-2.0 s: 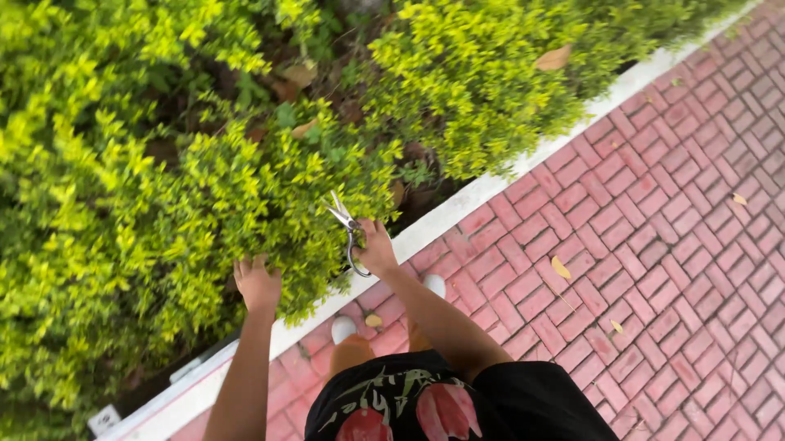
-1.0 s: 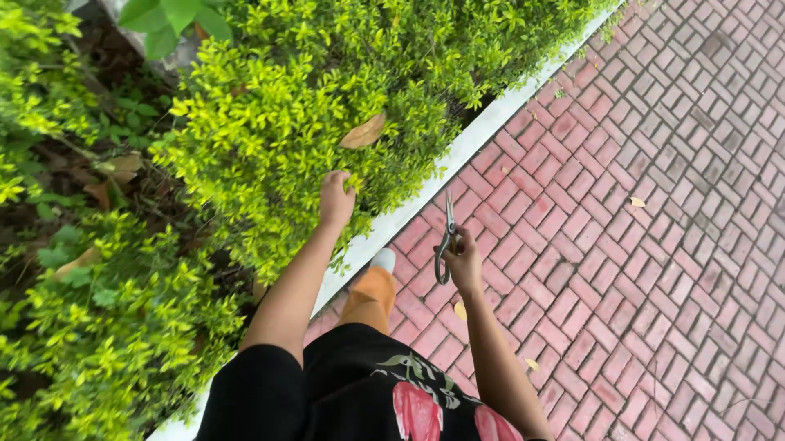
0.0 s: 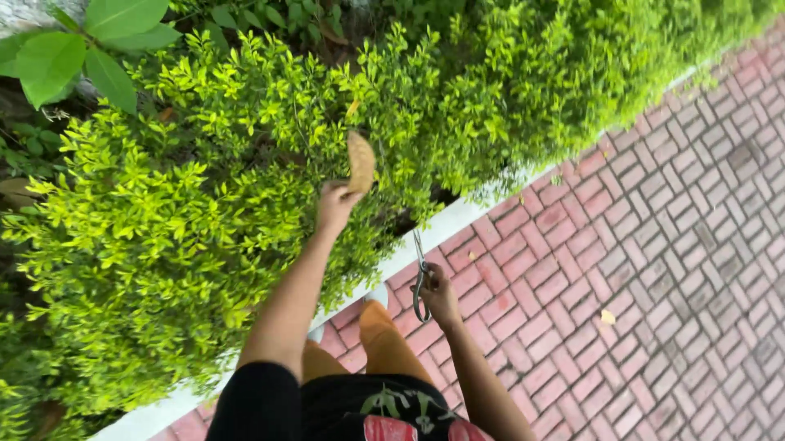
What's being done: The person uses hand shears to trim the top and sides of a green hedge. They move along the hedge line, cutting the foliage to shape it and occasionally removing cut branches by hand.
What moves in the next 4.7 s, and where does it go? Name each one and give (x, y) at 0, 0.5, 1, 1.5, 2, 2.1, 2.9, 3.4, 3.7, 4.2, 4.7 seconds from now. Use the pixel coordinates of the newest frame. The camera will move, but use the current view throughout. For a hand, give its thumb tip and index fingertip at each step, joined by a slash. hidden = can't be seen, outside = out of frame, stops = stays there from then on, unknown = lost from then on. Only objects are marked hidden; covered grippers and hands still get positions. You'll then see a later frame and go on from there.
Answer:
metal hand shears: (422, 272) (427, 287) (362, 268) (350, 286) (385, 252) (403, 249) (421, 229) (430, 230) (418, 231) (343, 246) (300, 213)
large dry tan leaf: (361, 162) (347, 151) outside outside hidden hidden hidden hidden hidden hidden hidden
left hand: (361, 194)/(355, 187) (347, 175)/(343, 175) (18, 358)/(24, 348) outside (293, 140)/(283, 129) (313, 127)/(291, 108) (280, 160)/(241, 153) (289, 162)/(284, 164) (302, 146)/(302, 149) outside (168, 320)/(166, 316)
right hand: (415, 286)/(423, 265) (421, 300)/(425, 282) (360, 282)/(361, 262) (353, 302)/(355, 281) (386, 268)/(386, 246) (402, 263)/(404, 242) (419, 240)/(420, 222) (432, 239)/(429, 225) (418, 239)/(416, 222) (345, 266)/(348, 235) (316, 230)/(305, 205)

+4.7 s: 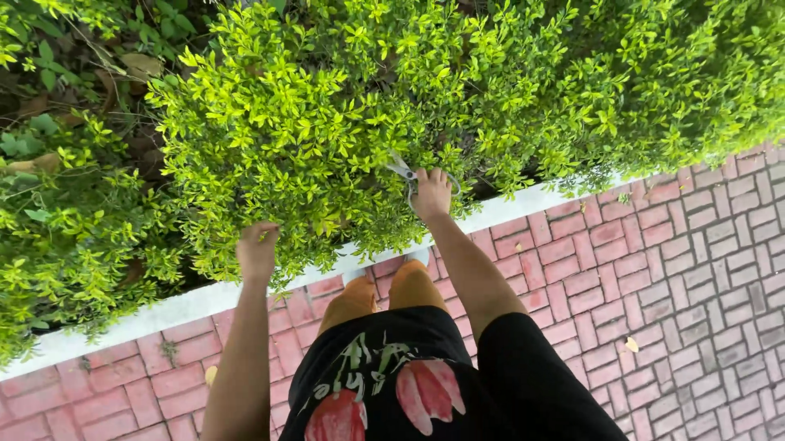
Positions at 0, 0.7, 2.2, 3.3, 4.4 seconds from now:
metal hand shears: (412, 178) (436, 187) (439, 192) (386, 223) (395, 225)
left hand: (275, 230)/(275, 225) (405, 186)/(403, 171) (406, 196)/(401, 197) (343, 235)/(341, 235) (240, 200)/(218, 177)
right hand: (418, 197)/(420, 172) (445, 195)/(443, 180) (451, 193)/(446, 185) (400, 236)/(392, 215) (406, 240)/(403, 218)

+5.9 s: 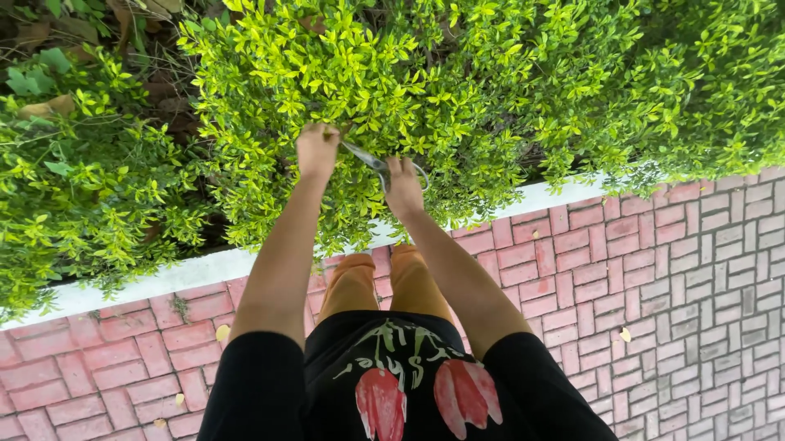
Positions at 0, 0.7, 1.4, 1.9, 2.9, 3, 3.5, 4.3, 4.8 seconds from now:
metal hand shears: (380, 167) (377, 198) (367, 201) (421, 200) (413, 210) (427, 200) (423, 180) (400, 162) (391, 162)
left hand: (335, 133)/(334, 133) (335, 207)/(318, 196) (320, 191)/(319, 182) (349, 186)/(350, 184) (373, 196)/(372, 185) (379, 177)/(380, 171) (408, 159)/(412, 154) (346, 154)/(343, 138) (351, 139)/(347, 140)
right hand: (392, 183)/(388, 161) (390, 204)/(381, 187) (381, 213)/(375, 194) (430, 212)/(430, 196) (418, 224)/(423, 203) (422, 219)/(436, 197) (423, 200)/(435, 177) (414, 176)/(413, 156) (406, 175)/(402, 154)

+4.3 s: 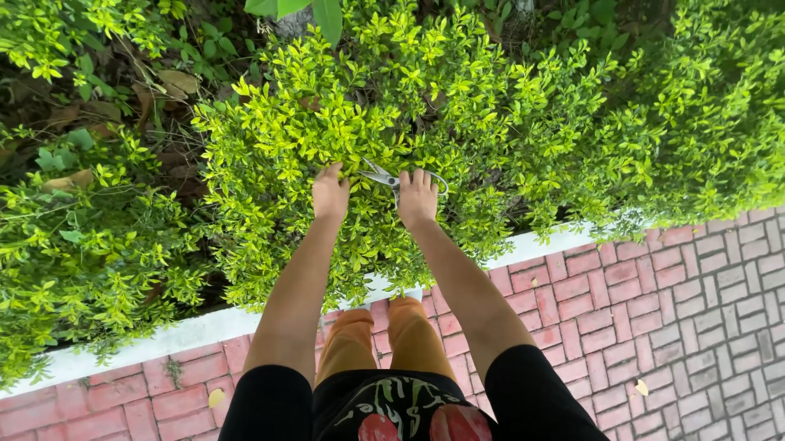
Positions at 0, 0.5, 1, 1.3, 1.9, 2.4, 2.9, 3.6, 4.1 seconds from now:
metal hand shears: (394, 181) (386, 183) (387, 184) (379, 175) (345, 153) (389, 168) (379, 149) (357, 136) (347, 143)
left hand: (344, 180)/(340, 165) (347, 166)/(344, 167) (353, 176)/(352, 176) (343, 168)/(338, 166) (325, 133)/(324, 132) (336, 119)/(337, 114) (350, 108)/(350, 108) (263, 141)/(251, 135) (289, 139)/(287, 128)
right hand: (408, 194)/(405, 175) (401, 194)/(395, 174) (401, 192)/(396, 176) (389, 189)/(390, 169) (351, 171)/(356, 146) (380, 189)/(399, 167) (385, 169)/(389, 149) (369, 149)/(365, 126) (361, 153)/(355, 134)

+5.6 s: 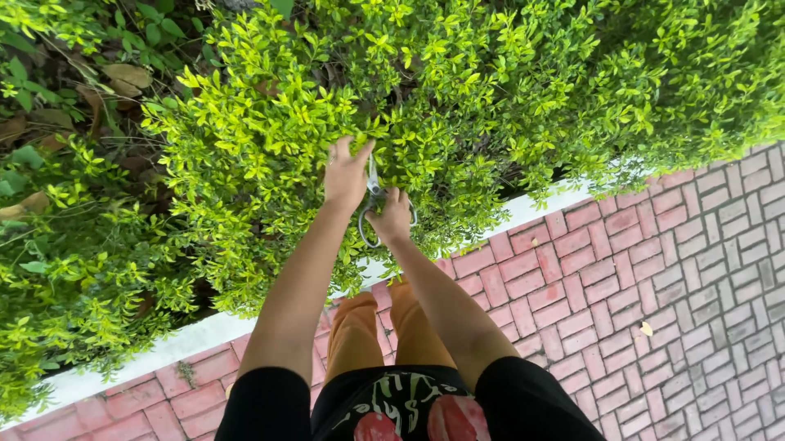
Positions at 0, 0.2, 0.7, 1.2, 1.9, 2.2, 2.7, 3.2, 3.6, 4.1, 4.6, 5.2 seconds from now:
metal hand shears: (374, 194) (378, 189) (387, 188) (379, 145) (333, 80) (315, 34) (296, 3) (297, 9) (316, 87) (291, 61) (279, 48) (264, 128)
small dry brown leaf: (266, 88) (266, 88) (266, 88) (266, 88) (266, 88) (266, 88) (266, 88) (266, 88) (249, 61) (127, 86) (100, 149) hidden
left hand: (357, 170)/(368, 144) (368, 161)/(371, 155) (362, 146)/(365, 132) (324, 147)/(327, 135) (286, 138)/(286, 129) (286, 138)/(288, 128) (287, 123)/(288, 114) (276, 113)/(273, 101) (253, 77)/(248, 46) (125, 93)/(126, 89) (171, 134)/(156, 118) (222, 125)/(214, 113)
right hand: (367, 214)/(388, 189) (373, 210)/(388, 183) (373, 202)/(393, 191) (375, 171)/(390, 144) (351, 103)/(344, 72) (318, 52)/(323, 26) (303, 17)/(304, 9) (306, 14)/(304, 6) (330, 100)/(322, 77) (299, 91)/(305, 50) (302, 73)/(294, 48) (286, 142)/(271, 117)

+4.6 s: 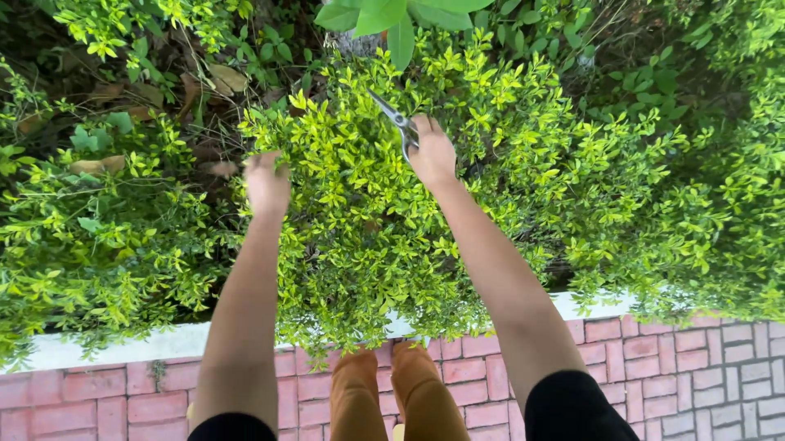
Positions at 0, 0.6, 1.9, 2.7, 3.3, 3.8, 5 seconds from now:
metal hand shears: (401, 123) (364, 185) (458, 264) (506, 284) (506, 244) (520, 213) (496, 253)
left hand: (282, 170)/(274, 153) (325, 169)/(322, 159) (349, 237)/(353, 229) (384, 289)/(386, 282) (402, 286)/(404, 280) (413, 278)/(416, 271) (450, 234)/(449, 233)
right hand: (414, 147)/(414, 126) (378, 201)/(374, 177) (453, 287)/(467, 263) (497, 304)/(517, 282) (513, 258)/(515, 239) (525, 231)/(532, 209) (505, 265)/(502, 248)

